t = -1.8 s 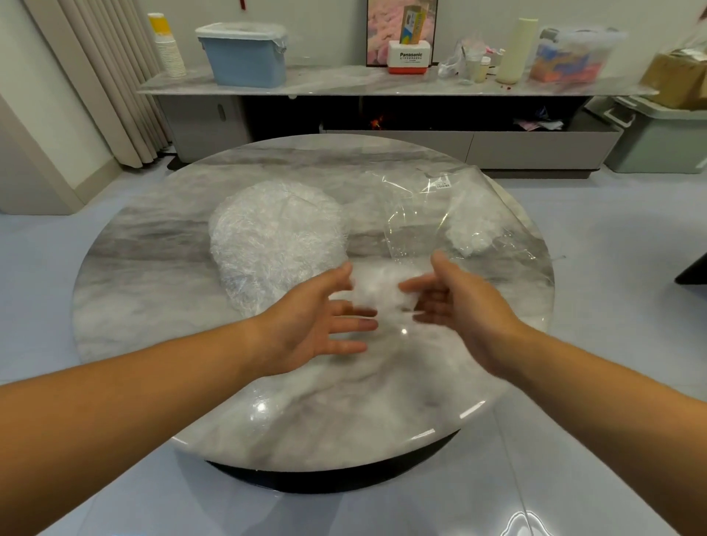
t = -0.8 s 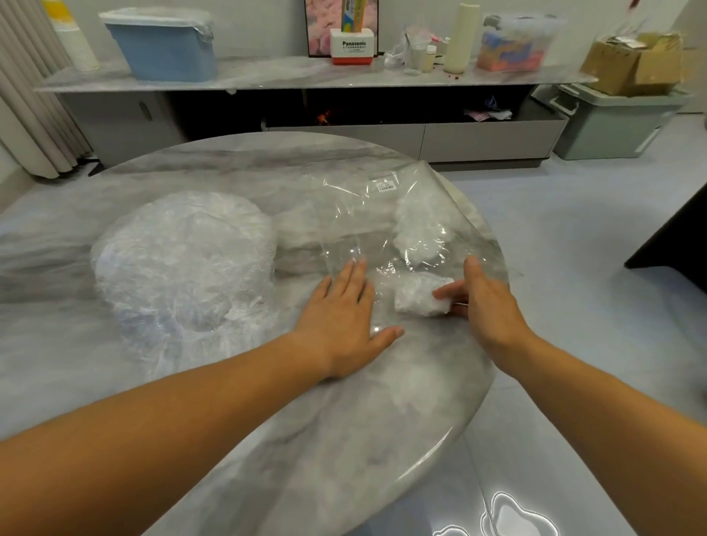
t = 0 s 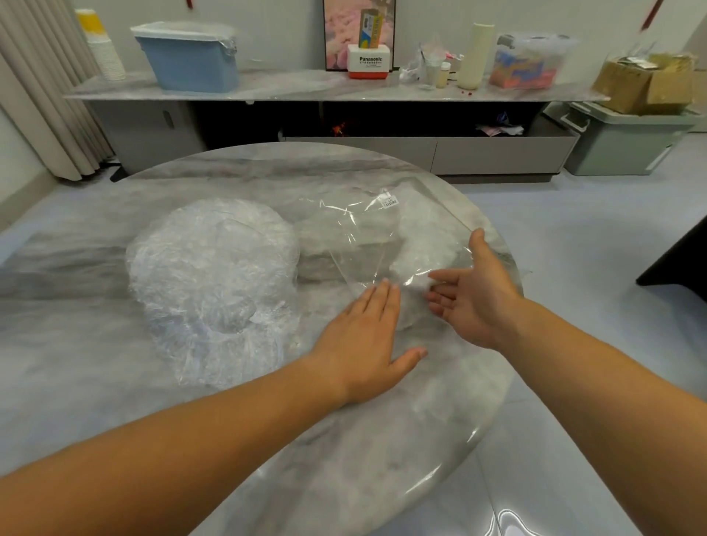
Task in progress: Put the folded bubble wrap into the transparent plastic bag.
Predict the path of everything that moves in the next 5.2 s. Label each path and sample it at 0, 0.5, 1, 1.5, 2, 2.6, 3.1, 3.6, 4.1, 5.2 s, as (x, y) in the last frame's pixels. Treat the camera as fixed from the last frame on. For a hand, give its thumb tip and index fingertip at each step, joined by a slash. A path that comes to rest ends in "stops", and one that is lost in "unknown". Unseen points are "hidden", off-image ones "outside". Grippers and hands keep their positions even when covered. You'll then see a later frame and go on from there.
small clear bubble wrap piece: hidden hidden hidden hidden (212, 364) (243, 414) (248, 417) (252, 407) (243, 405) (259, 398)
left hand: (421, 346)/(396, 280) (409, 354)/(391, 297) (405, 354)/(398, 314) (324, 366)/(313, 330) (210, 461)/(219, 419) (225, 496)/(247, 437) (245, 477)/(238, 465) (239, 416)/(228, 415) (228, 389)/(225, 396) (244, 405)/(217, 334)
right hand: (471, 230)/(423, 278) (460, 239)/(428, 269) (466, 235)/(424, 269) (404, 272)/(400, 289) (246, 424)/(256, 425) (288, 460)/(305, 470) (274, 414)/(273, 440) (270, 400)/(282, 359) (245, 444)/(264, 439) (251, 312)/(242, 347)

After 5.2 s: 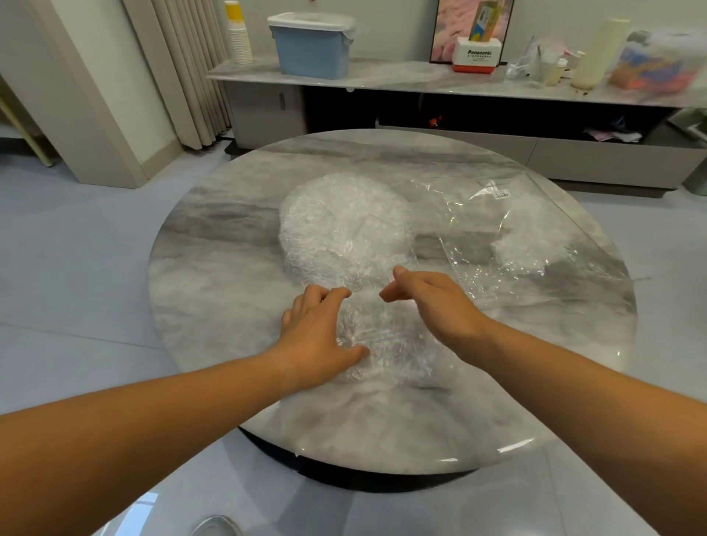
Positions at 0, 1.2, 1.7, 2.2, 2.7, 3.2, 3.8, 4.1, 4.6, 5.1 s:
small clear bubble wrap piece: (387, 340) (382, 349) (368, 357) (362, 356) (388, 345) (413, 342) (410, 338) (410, 352) (422, 345) (419, 328)
left hand: (372, 344)/(351, 284) (373, 361)/(372, 303) (357, 361)/(329, 352) (357, 356)/(341, 355) (377, 324)/(369, 342) (371, 333)/(385, 332) (395, 327)/(383, 319) (426, 338)/(405, 321) (423, 327)/(410, 324) (417, 321)/(428, 304)
right hand: (396, 267)/(378, 296) (394, 324)/(383, 352) (385, 383)/(380, 399) (373, 400)/(368, 384) (375, 403)/(371, 389) (415, 421)/(373, 398) (419, 391)/(413, 379) (427, 398)/(411, 382) (459, 374)/(421, 346) (475, 287)/(442, 305)

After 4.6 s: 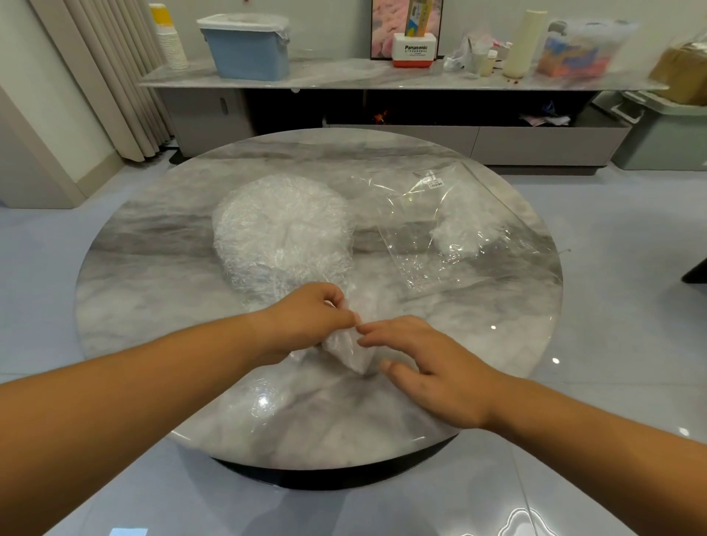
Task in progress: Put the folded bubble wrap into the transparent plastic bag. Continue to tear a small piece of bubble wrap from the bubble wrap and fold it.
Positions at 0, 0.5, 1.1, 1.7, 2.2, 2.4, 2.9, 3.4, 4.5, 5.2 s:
small clear bubble wrap piece: (356, 337) (353, 321) (348, 327) (367, 304) (462, 231) (475, 257) (478, 281) (467, 246) hidden hidden
small clear bubble wrap piece: hidden hidden hidden hidden hidden hidden (304, 301) (304, 301) (304, 301) (305, 322)
left hand: (359, 319)/(345, 318) (350, 314)/(361, 296) (341, 301)/(362, 319) (360, 308)/(367, 276) (400, 242)/(401, 244) (445, 260)/(444, 273) (462, 298)/(437, 259) (471, 301)/(446, 255) (362, 325)/(349, 305) (284, 394)/(285, 375)
right hand: (386, 362)/(355, 339) (394, 275)/(368, 295) (388, 297)/(364, 300) (402, 275)/(375, 309) (515, 202)/(475, 231) (529, 222)/(489, 256) (529, 239)/(489, 281) (511, 214)/(465, 253) (428, 241)/(421, 257) (338, 381)/(345, 396)

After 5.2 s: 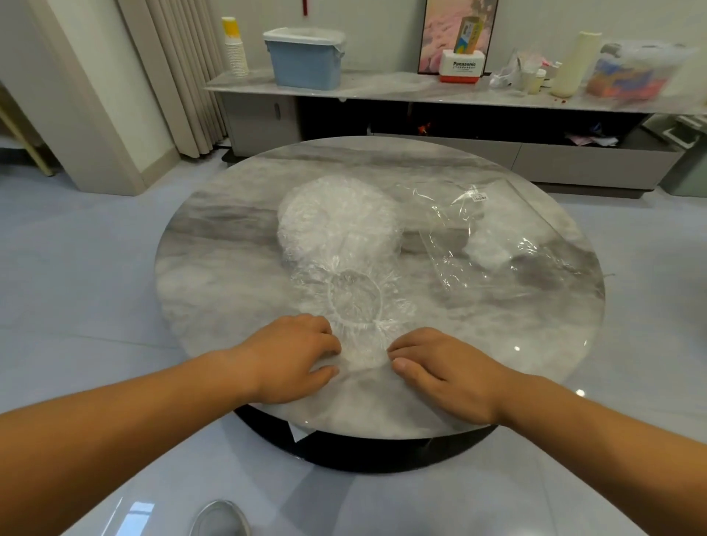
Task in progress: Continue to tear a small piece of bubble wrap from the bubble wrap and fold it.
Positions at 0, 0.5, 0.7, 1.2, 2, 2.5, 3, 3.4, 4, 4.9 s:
small clear bubble wrap piece: (356, 309) (357, 311) (360, 313) (371, 324) (369, 322) (371, 324) (369, 350) (354, 346) (351, 353) (368, 356)
left hand: (341, 367)/(337, 354) (349, 388)/(362, 358) (346, 389)/(354, 356) (358, 346)/(352, 346) (355, 323)/(329, 282) (356, 323)/(328, 274) (361, 327)/(341, 284) (364, 314)/(336, 310) (346, 343)/(317, 330) (359, 321)/(367, 333)
right hand: (393, 359)/(392, 378) (398, 381)/(380, 370) (410, 375)/(391, 367) (417, 311)/(394, 332) (391, 305)/(382, 311) (393, 253)/(377, 278) (383, 318)/(378, 340) (373, 376)/(364, 357) (366, 365)/(363, 359) (380, 386)/(371, 372)

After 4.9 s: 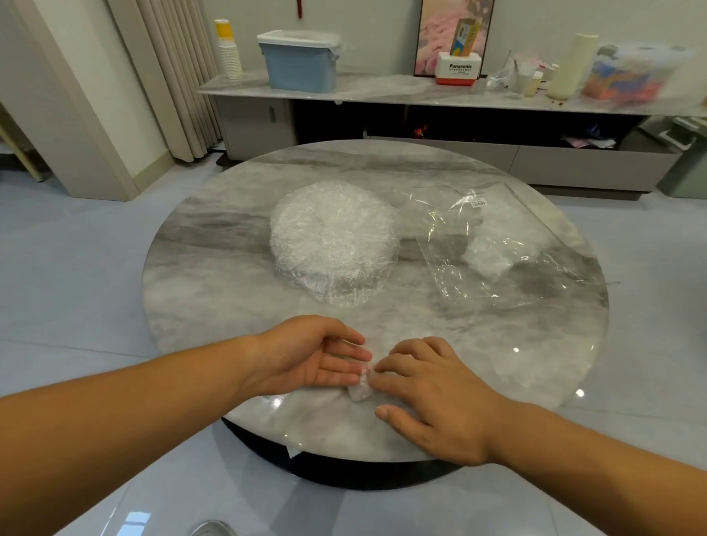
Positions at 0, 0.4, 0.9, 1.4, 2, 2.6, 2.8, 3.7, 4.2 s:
small clear bubble wrap piece: (365, 370) (395, 348) (378, 360) (383, 362) (393, 340) (388, 355) (385, 355) (374, 339) (375, 334)
left hand: (355, 336)/(364, 347) (361, 340)/(375, 337) (373, 330)/(363, 319) (391, 355)/(373, 353) (398, 320)/(400, 308) (386, 347)/(393, 344) (385, 351)/(394, 351) (378, 288)/(404, 334) (381, 345)/(390, 324)
right hand: (378, 407)/(368, 389) (389, 427)/(367, 384) (390, 411)/(380, 379) (399, 413)/(384, 384) (431, 297)/(406, 306) (434, 315)/(409, 327) (436, 322)/(402, 333) (405, 389)/(389, 370) (440, 333)/(411, 319)

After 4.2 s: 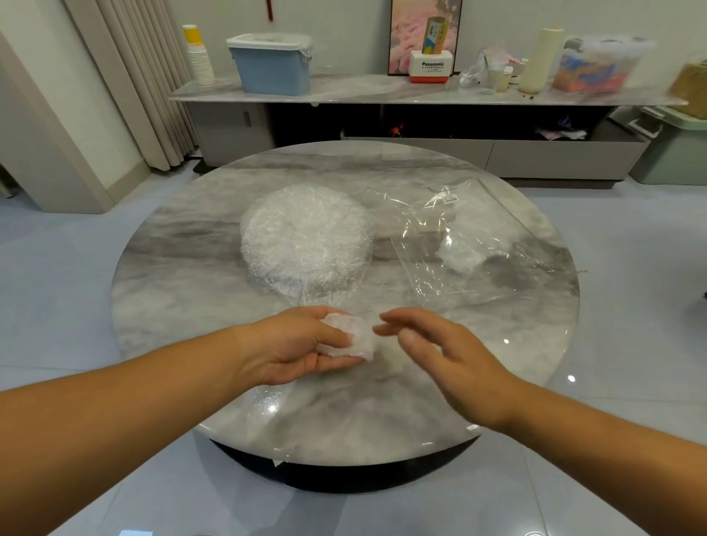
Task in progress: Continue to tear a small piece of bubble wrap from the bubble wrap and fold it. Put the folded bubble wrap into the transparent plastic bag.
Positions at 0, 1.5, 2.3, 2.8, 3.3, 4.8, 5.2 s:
small clear bubble wrap piece: (349, 336) (489, 292) (464, 249) (451, 246) hidden hidden hidden
transparent plastic bag: (463, 240) (480, 235) (458, 225) (456, 228) (460, 229) (443, 241) (443, 241)
left hand: (352, 348)/(362, 325) (478, 313)/(450, 277) (473, 326)/(452, 281) (463, 329)/(448, 296) (448, 327)/(438, 276) (319, 417)/(325, 373) (311, 409)/(324, 362)
right hand: (401, 333)/(377, 320) (548, 243)/(501, 288) (520, 215)/(461, 254) (519, 223)/(469, 250) (521, 242)/(516, 260) (357, 398)/(356, 417) (365, 426)/(355, 424)

